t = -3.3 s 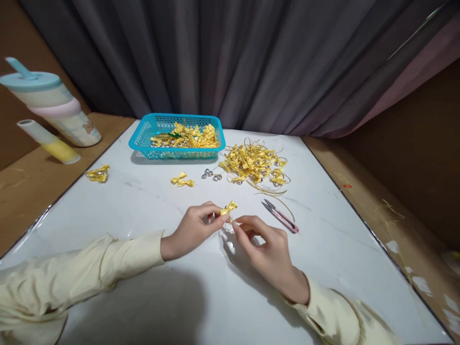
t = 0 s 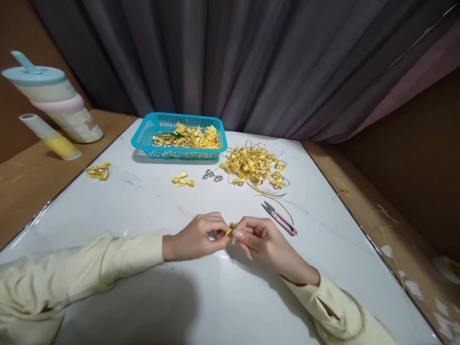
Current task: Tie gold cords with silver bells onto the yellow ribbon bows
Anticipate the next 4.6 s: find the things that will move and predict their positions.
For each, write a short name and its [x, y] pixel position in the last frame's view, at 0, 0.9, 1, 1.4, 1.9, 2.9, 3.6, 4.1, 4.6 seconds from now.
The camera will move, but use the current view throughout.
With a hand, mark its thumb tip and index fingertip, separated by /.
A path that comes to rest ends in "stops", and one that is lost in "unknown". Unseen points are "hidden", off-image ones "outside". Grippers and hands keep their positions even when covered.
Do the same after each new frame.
yellow ribbon bow with gold cord and bell: [231, 230] [232, 225] [230, 220] [228, 214] [231, 214] [231, 210] [231, 213] [231, 217] [227, 223]
left hand: [229, 234]/[227, 245] [230, 232]/[231, 238] [229, 228]/[228, 234] [226, 220]/[226, 227] [229, 221]/[230, 228] [230, 213]/[228, 221] [233, 216]/[228, 226] [231, 219]/[229, 230] [231, 226]/[227, 235]
right hand: [232, 230]/[235, 243] [240, 219]/[243, 232] [238, 221]/[240, 233] [231, 238]/[226, 229] [232, 233]/[226, 239] [228, 227]/[228, 231] [231, 224]/[240, 225] [239, 210]/[247, 196] [228, 211]/[233, 196]

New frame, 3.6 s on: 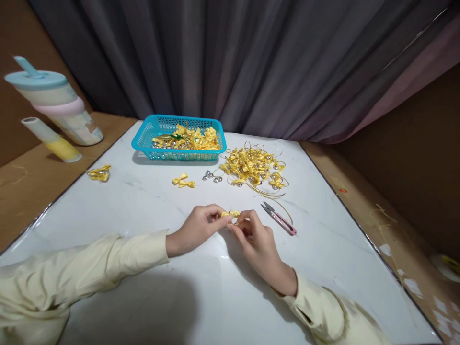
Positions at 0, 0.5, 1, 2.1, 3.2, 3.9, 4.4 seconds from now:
yellow ribbon bow with gold cord and bell: [230, 214] [230, 217] [227, 223] [226, 216] [226, 223] [233, 233] [234, 239]
left hand: [232, 216]/[228, 227] [231, 220]/[228, 230] [231, 226]/[227, 236] [229, 219]/[228, 227] [231, 226]/[227, 235] [234, 236]/[232, 245] [236, 243]/[232, 251]
right hand: [230, 224]/[239, 225] [238, 211]/[246, 196] [227, 212]/[232, 197] [227, 205]/[238, 191] [225, 213]/[235, 200] [250, 184]/[265, 174] [245, 185]/[256, 179]

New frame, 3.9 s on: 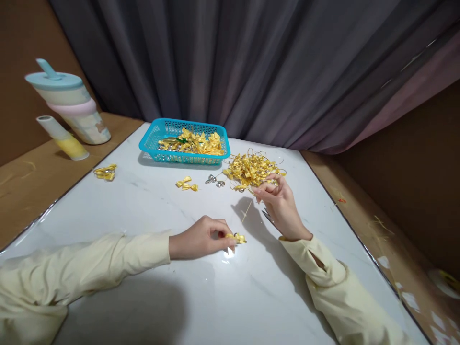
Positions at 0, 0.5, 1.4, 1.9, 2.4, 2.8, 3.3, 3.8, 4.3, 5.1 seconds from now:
yellow ribbon bow with gold cord and bell: [236, 238] [237, 243] [238, 240] [237, 239] [236, 237] [236, 237] [235, 229] [234, 236] [232, 246] [227, 224]
pink thread snips: [271, 219] [271, 219] [271, 219] [271, 219] [271, 219] [271, 219] [271, 219] [271, 219] [276, 218] [283, 217]
left hand: [237, 241]/[235, 250] [239, 247]/[234, 255] [239, 241]/[232, 251] [240, 240]/[232, 250] [242, 238]/[231, 250] [241, 239]/[233, 250] [240, 219]/[235, 241] [237, 229]/[236, 229] [240, 236]/[237, 243] [233, 214]/[237, 220]
right hand: [255, 190]/[269, 181] [249, 191]/[260, 185] [240, 230]/[242, 240] [243, 242]/[224, 222] [247, 231]/[244, 239] [241, 229]/[244, 238] [251, 230]/[248, 236] [245, 222]/[240, 223] [251, 211]/[245, 206] [285, 217]/[284, 224]

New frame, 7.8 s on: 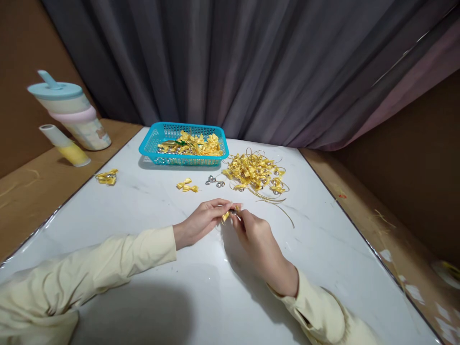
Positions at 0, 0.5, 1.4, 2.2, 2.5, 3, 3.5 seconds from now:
yellow ribbon bow with gold cord and bell: [227, 215] [228, 225] [227, 226] [218, 215] [217, 218] [225, 218] [223, 224]
pink thread snips: [238, 216] [260, 226] hidden [270, 236] stops
left hand: [233, 206]/[236, 207] [227, 197]/[229, 203] [216, 210]/[225, 202] [223, 216]/[221, 216] [219, 224]/[219, 223] [224, 213]/[226, 221] [223, 227]/[227, 228]
right hand: [236, 216]/[233, 221] [256, 227]/[264, 238] [238, 222]/[230, 222] [234, 220]/[227, 213] [237, 215]/[222, 205] [242, 212]/[225, 194] [236, 209]/[226, 194]

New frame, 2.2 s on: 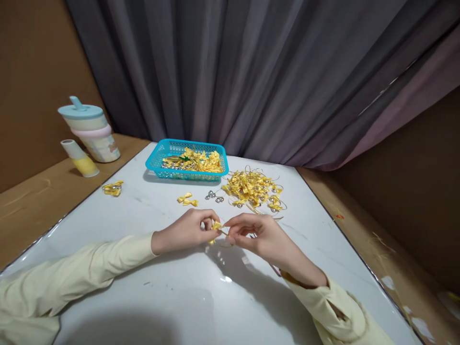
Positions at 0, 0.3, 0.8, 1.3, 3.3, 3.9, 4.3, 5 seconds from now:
yellow ribbon bow with gold cord and bell: [215, 230] [214, 233] [222, 233] [219, 240] hidden hidden hidden hidden
left hand: [220, 232]/[218, 231] [216, 239]/[216, 239] [221, 229]/[223, 237] [219, 242]/[224, 244] [200, 273]/[192, 278] [206, 271]/[199, 278] [206, 271]/[200, 278] [209, 252]/[198, 259]
right hand: [230, 236]/[224, 229] [233, 231]/[220, 220] [239, 229]/[223, 209] [233, 226]/[224, 210] [265, 179]/[264, 183] unknown

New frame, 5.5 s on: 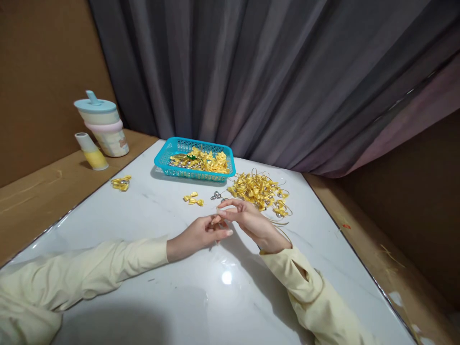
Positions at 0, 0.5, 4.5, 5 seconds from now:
left hand: [232, 232]/[224, 231] [213, 238]/[204, 256] unknown
right hand: [217, 211]/[219, 207] [229, 195]/[229, 192] [408, 257]/[409, 265] [386, 251]/[387, 254]

